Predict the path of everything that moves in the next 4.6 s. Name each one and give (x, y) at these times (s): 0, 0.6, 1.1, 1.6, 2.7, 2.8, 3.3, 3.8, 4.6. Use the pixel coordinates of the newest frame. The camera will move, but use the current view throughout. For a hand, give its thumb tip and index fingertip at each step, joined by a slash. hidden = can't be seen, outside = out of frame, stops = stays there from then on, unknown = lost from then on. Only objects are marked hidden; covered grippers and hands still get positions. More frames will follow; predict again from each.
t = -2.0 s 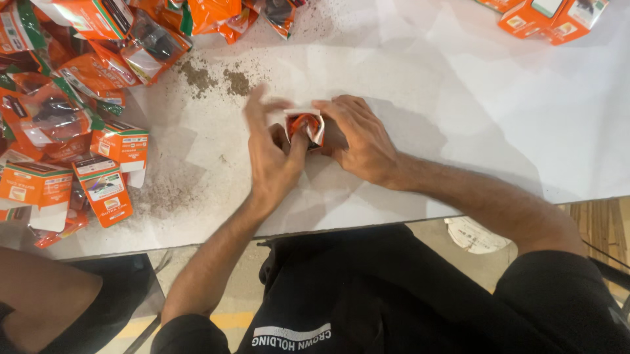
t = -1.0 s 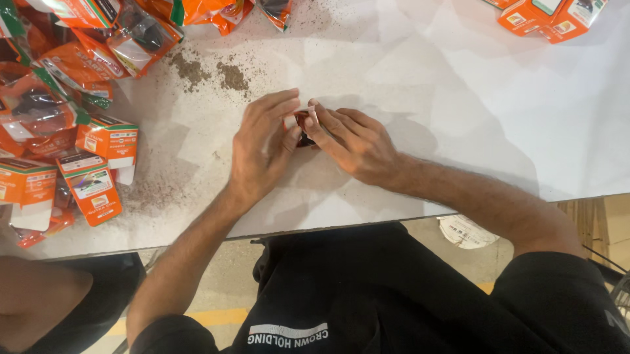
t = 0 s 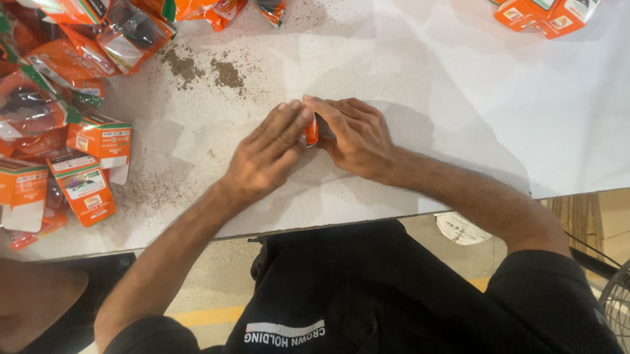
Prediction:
small orange carton: (309, 129) outside outside outside outside outside outside outside outside
small orange carton: hidden hidden (363, 72) (336, 90) (306, 101) (308, 100) (317, 109) (321, 109) (497, 18)
orange plastic pouch: (271, 10) (271, 10) (271, 10) (291, 45) (298, 104) (300, 103) hidden hidden hidden
left hand: (303, 140)/(295, 140) (266, 64)/(248, 24) (321, 64)/(356, 9) (288, 60)/(288, 28) (307, 98)/(303, 88) (304, 107)/(307, 88) (313, 120)/(310, 97) (317, 130)/(308, 120) unknown
right hand: (313, 138)/(309, 102) (362, 53)/outside (351, 83)/(359, 34) (326, 121)/(334, 72) (318, 127)/(316, 96) (318, 126)/(312, 99) (323, 126)/(329, 104) (320, 126)/(331, 94) (419, 33)/outside

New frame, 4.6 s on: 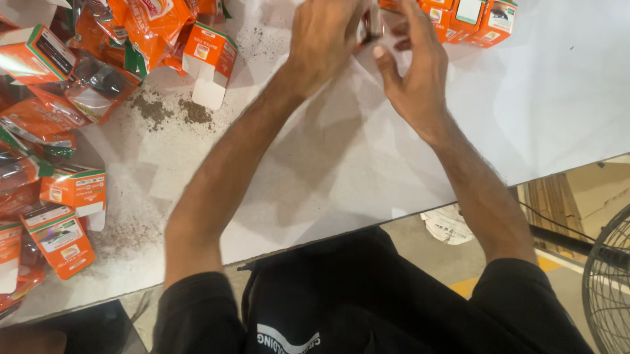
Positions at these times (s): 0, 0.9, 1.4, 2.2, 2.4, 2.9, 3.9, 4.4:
small orange carton: (368, 25) (286, 124) (284, 131) (289, 133) (290, 134) (292, 132) (369, 26) (369, 26)
small orange carton: (209, 57) (209, 57) (209, 57) (209, 57) (209, 57) (209, 57) (276, 141) (281, 132)
right hand: (366, 57)/(395, 1) (308, 123)/(301, 79) (296, 119)/(288, 116) (323, 128)/(289, 118) (320, 129)/(288, 118) (299, 151)/(284, 107) (279, 153)/(267, 86) (285, 154)/(280, 111)

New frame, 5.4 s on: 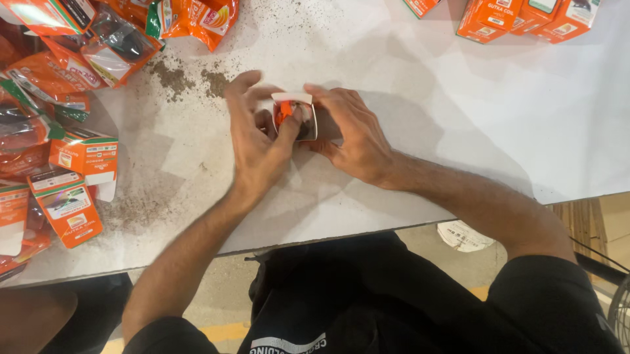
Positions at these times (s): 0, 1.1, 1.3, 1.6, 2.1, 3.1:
small orange carton: (295, 118) (300, 131) (300, 124) (301, 125) outside outside
small orange carton: (54, 15) (54, 15) (54, 15) (54, 15) (179, 59) (324, 110)
orange plastic pouch: (214, 21) (214, 21) (214, 21) (214, 21) (214, 21) (301, 125)
left hand: (291, 117)/(270, 96) (301, 152)/(296, 127) (302, 142)/(294, 132) (305, 151)/(284, 152) unknown
right hand: (303, 148)/(310, 94) (312, 141)/(320, 121) (305, 141)/(324, 117) (310, 145)/(312, 106) (296, 121)/(317, 59) (310, 136)/(309, 97)

